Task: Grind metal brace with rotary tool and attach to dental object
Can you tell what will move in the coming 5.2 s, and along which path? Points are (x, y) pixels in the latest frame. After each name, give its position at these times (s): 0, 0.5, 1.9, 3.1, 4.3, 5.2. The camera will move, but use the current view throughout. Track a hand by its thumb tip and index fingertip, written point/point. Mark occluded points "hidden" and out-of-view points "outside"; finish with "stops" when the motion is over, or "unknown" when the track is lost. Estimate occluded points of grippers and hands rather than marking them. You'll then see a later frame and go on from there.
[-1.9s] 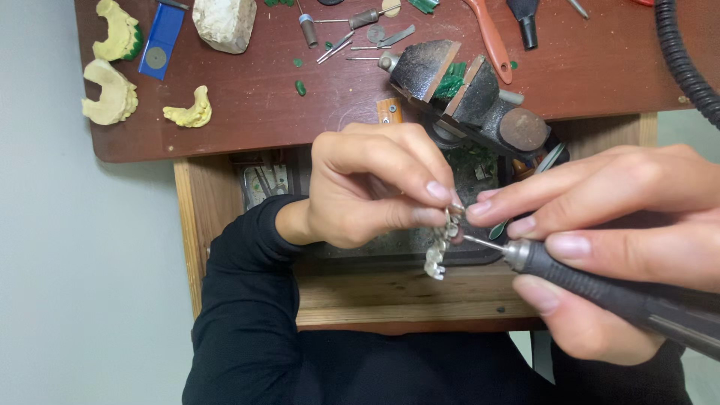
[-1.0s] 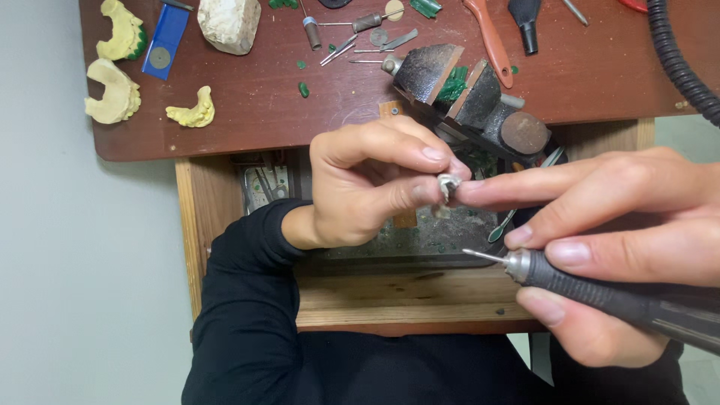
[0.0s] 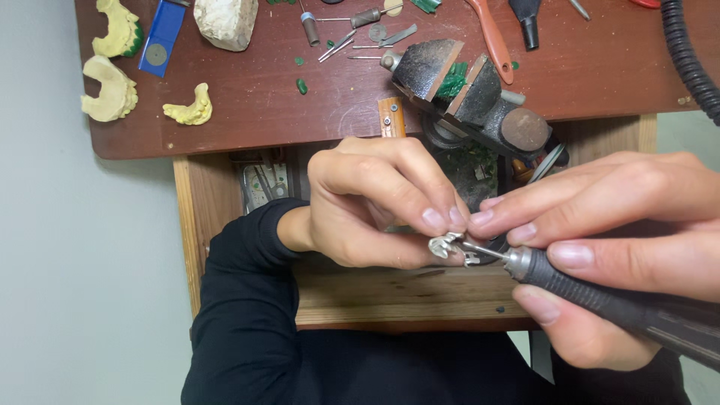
silver metal dental brace: (449, 245) (445, 248) (450, 245) (449, 251) (444, 256) (442, 260)
black rotary tool handpiece: (613, 304) (618, 298) (606, 291) (604, 305) (604, 311) (600, 315)
left hand: (457, 261)/(439, 225) (451, 264)/(444, 223) (441, 268)/(442, 218) (441, 272)/(436, 229) (434, 267)/(428, 243) (436, 273)/(426, 245)
right hand: (532, 280)/(563, 264) (544, 289)/(570, 269) (524, 269)/(548, 248) (510, 277)/(546, 256) (506, 274)/(522, 241) (503, 279)/(516, 243)

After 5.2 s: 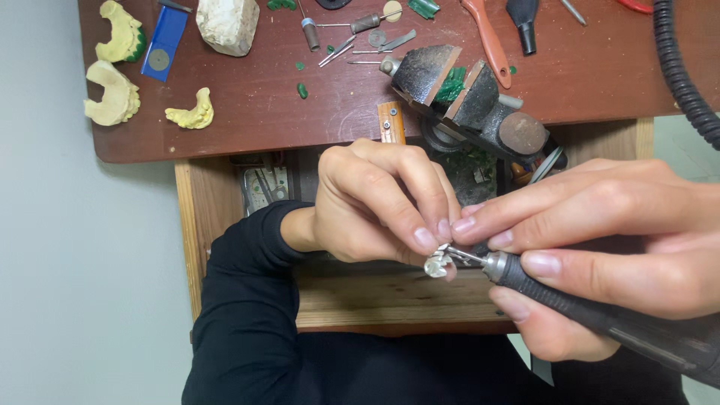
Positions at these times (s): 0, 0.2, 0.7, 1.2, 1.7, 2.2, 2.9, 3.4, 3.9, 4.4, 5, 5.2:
silver metal dental brace: (441, 261) (440, 261) (441, 257) (447, 245) (444, 224) (443, 244) (448, 256) (434, 256) (440, 207) (462, 211) (442, 228) (443, 230)
black rotary tool handpiece: (596, 315) (596, 315) (599, 313) (612, 298) (618, 296) (612, 291) (611, 291) (600, 286) (621, 270) (628, 266) (613, 249) (607, 249)
left hand: (435, 274)/(425, 247) (435, 272)/(425, 245) (437, 275)/(426, 241) (433, 263)/(430, 219) (433, 233)/(451, 166) (432, 250)/(445, 194) (428, 268)/(454, 215) (432, 232)/(462, 210) (435, 204)/(443, 153) (431, 222)/(466, 194) (445, 209)/(449, 215) (446, 216)/(453, 210)
right hand: (501, 280)/(514, 244) (498, 276)/(520, 250) (500, 278)/(515, 244) (540, 268)/(570, 260) (554, 277)/(590, 266) (539, 273)/(569, 256) (538, 279)/(558, 257) (525, 274)/(541, 248) (561, 269)/(596, 240) (556, 266)/(581, 238) (544, 257)/(553, 221) (538, 249)/(560, 218)

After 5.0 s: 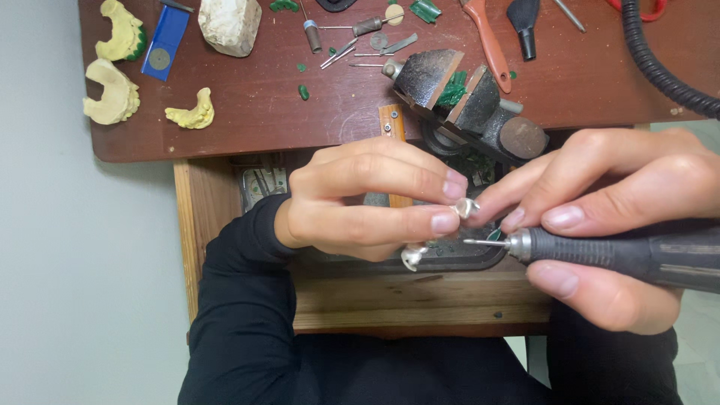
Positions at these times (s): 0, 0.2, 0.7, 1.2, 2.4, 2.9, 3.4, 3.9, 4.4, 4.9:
black rotary tool handpiece: (613, 254) (608, 255) (598, 249) (598, 246) (599, 260) (602, 257) (599, 266) (600, 266) (599, 270) (598, 273)
right hand: (544, 261)/(555, 226) (539, 254)/(561, 223) (521, 239)/(541, 211) (521, 236)/(543, 207) (522, 246)/(548, 222) (533, 245)/(564, 222) (515, 251)/(547, 228) (519, 250)/(548, 231) (515, 251)/(545, 232) (511, 255)/(543, 234)

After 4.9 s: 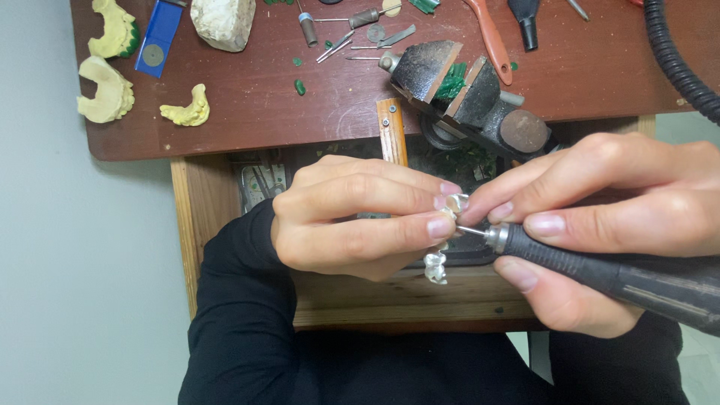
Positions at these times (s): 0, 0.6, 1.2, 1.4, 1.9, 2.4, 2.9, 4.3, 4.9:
silver metal dental brace: (444, 241) (443, 242) (441, 247) (440, 250) (441, 251) (442, 256) (447, 247) stops
black rotary tool handpiece: (600, 272) (598, 279) (597, 289) (595, 296) (605, 283) (604, 277) (603, 258) (601, 261) (602, 266)
left hand: (443, 225)/(449, 225) (442, 224)/(445, 224) (438, 234)/(442, 234) (439, 238)/(440, 238) (437, 237)/(444, 236) (443, 245)/(449, 237) (444, 236)/(458, 223) (427, 234)/(458, 223) (427, 232)/(451, 222)
right hand: (511, 254)/(543, 232) (512, 260)/(538, 232) (505, 270)/(534, 245) (498, 274)/(530, 252) (527, 264)/(546, 246) (527, 263)/(555, 245) (524, 252)/(551, 221) (516, 252)/(547, 227) (517, 253)/(551, 231)

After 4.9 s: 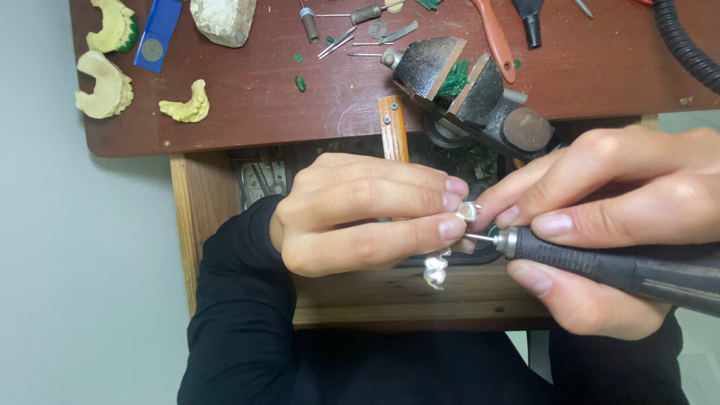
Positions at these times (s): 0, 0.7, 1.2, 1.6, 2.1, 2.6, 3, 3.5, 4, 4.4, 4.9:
left hand: (430, 232)/(455, 222) (422, 236)/(449, 230) (429, 233)/(456, 227) (422, 234)/(456, 227) (436, 231)/(453, 228) (434, 231)/(455, 228) (435, 233)/(452, 230) (426, 234)/(451, 232) (432, 230)/(446, 232) (434, 235)/(445, 238) (435, 238)/(445, 241)

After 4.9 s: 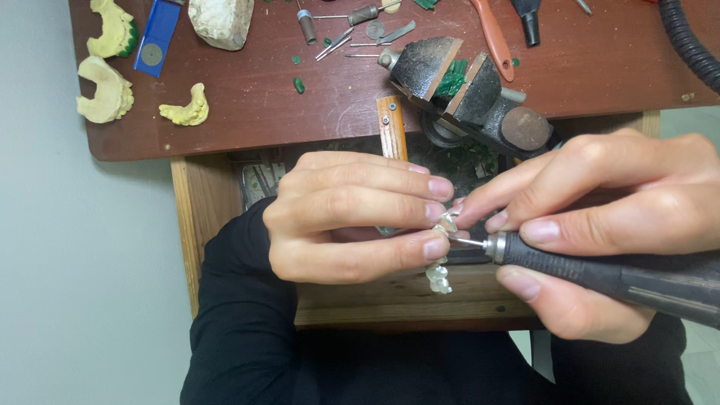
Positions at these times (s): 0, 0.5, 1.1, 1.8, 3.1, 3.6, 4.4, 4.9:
right hand: (509, 263)/(542, 238) (506, 267)/(540, 243) (500, 266)/(538, 242) (500, 265)/(538, 241) (518, 261)/(542, 239) (518, 260)/(543, 237) (521, 270)/(541, 242) (529, 271)/(556, 244)

